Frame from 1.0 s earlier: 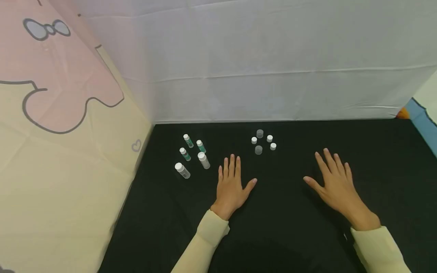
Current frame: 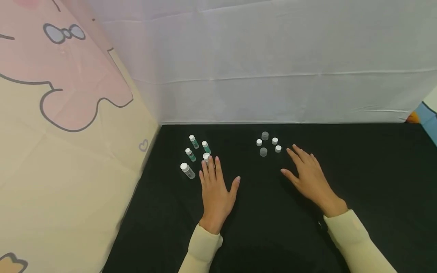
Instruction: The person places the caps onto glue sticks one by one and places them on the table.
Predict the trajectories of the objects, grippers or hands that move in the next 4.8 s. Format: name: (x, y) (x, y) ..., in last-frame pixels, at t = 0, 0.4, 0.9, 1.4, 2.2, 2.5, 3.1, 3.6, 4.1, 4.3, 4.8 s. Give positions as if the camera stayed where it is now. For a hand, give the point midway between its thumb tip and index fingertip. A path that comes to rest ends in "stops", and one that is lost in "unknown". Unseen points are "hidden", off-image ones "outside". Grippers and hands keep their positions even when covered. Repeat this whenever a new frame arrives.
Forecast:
large white glue stick: (188, 171) (188, 171) (188, 171) (188, 171) (186, 170) (187, 171) (189, 174) (196, 175) (213, 176) (221, 176) (233, 175)
clear plastic cap: (264, 152) (264, 152) (264, 152) (264, 152) (264, 152) (263, 152) (264, 154) (265, 158) (263, 160) (263, 162) (264, 166)
left hand: (227, 167) (203, 164) (184, 166) (185, 167) (187, 168) (187, 170) (190, 172) (198, 174) (216, 175) (224, 174) (236, 174)
right hand: (284, 160) (278, 159) (271, 155) (266, 153) (260, 151) (261, 152) (263, 153) (265, 157) (263, 160) (262, 162) (263, 166)

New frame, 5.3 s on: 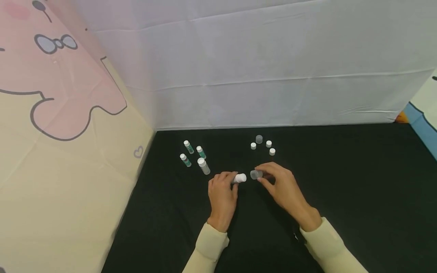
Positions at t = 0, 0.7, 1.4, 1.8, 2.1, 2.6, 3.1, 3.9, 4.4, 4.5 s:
large white glue stick: (235, 179) (240, 181) (243, 183) (245, 186) (247, 186) (247, 188) (250, 188) (261, 184) (271, 175) (273, 174)
clear plastic cap: (256, 174) (255, 180) (256, 183) (254, 185) (252, 186) (251, 187) (254, 187) (272, 183) (283, 173) (284, 173)
left hand: (237, 178) (242, 180) (245, 182) (247, 184) (249, 186) (250, 187) (252, 186) (262, 182) (265, 175) (265, 175)
right hand: (256, 175) (255, 180) (255, 184) (254, 187) (253, 188) (251, 189) (254, 188) (269, 186) (282, 175) (282, 173)

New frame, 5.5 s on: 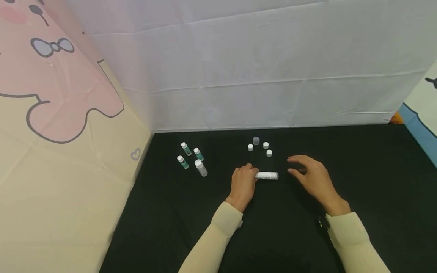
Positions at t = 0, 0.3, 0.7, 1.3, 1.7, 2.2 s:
left hand: (256, 175) (255, 176) (254, 175) (234, 173) (210, 176) (198, 170)
right hand: (289, 165) (286, 160) (279, 157) (272, 154) (271, 153) (269, 152)

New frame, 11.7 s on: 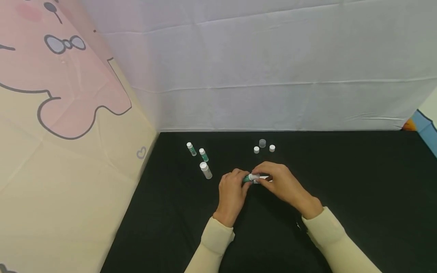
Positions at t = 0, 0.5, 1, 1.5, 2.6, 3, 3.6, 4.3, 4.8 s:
small green glue stick: (247, 178) (254, 182) (260, 185) (265, 188) (270, 195) (272, 197) (267, 197) stops
small white cap: (256, 176) (260, 181) (265, 185) (271, 187) (276, 195) stops
left hand: (251, 177) (257, 183) (259, 185) (264, 187) (270, 194) (270, 197) (266, 195) (232, 170) unknown
right hand: (254, 177) (259, 183) (263, 186) (267, 189) (276, 188) (275, 188) (275, 181) (274, 175) unknown

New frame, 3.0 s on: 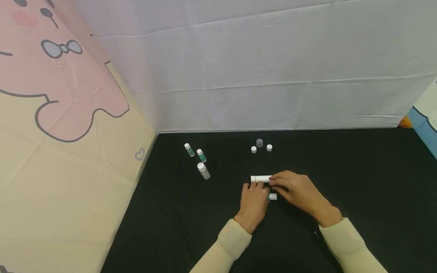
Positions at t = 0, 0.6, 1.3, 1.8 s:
left hand: (268, 196) (263, 194) (229, 169) unknown
right hand: (272, 187) (272, 180) (270, 175) unknown

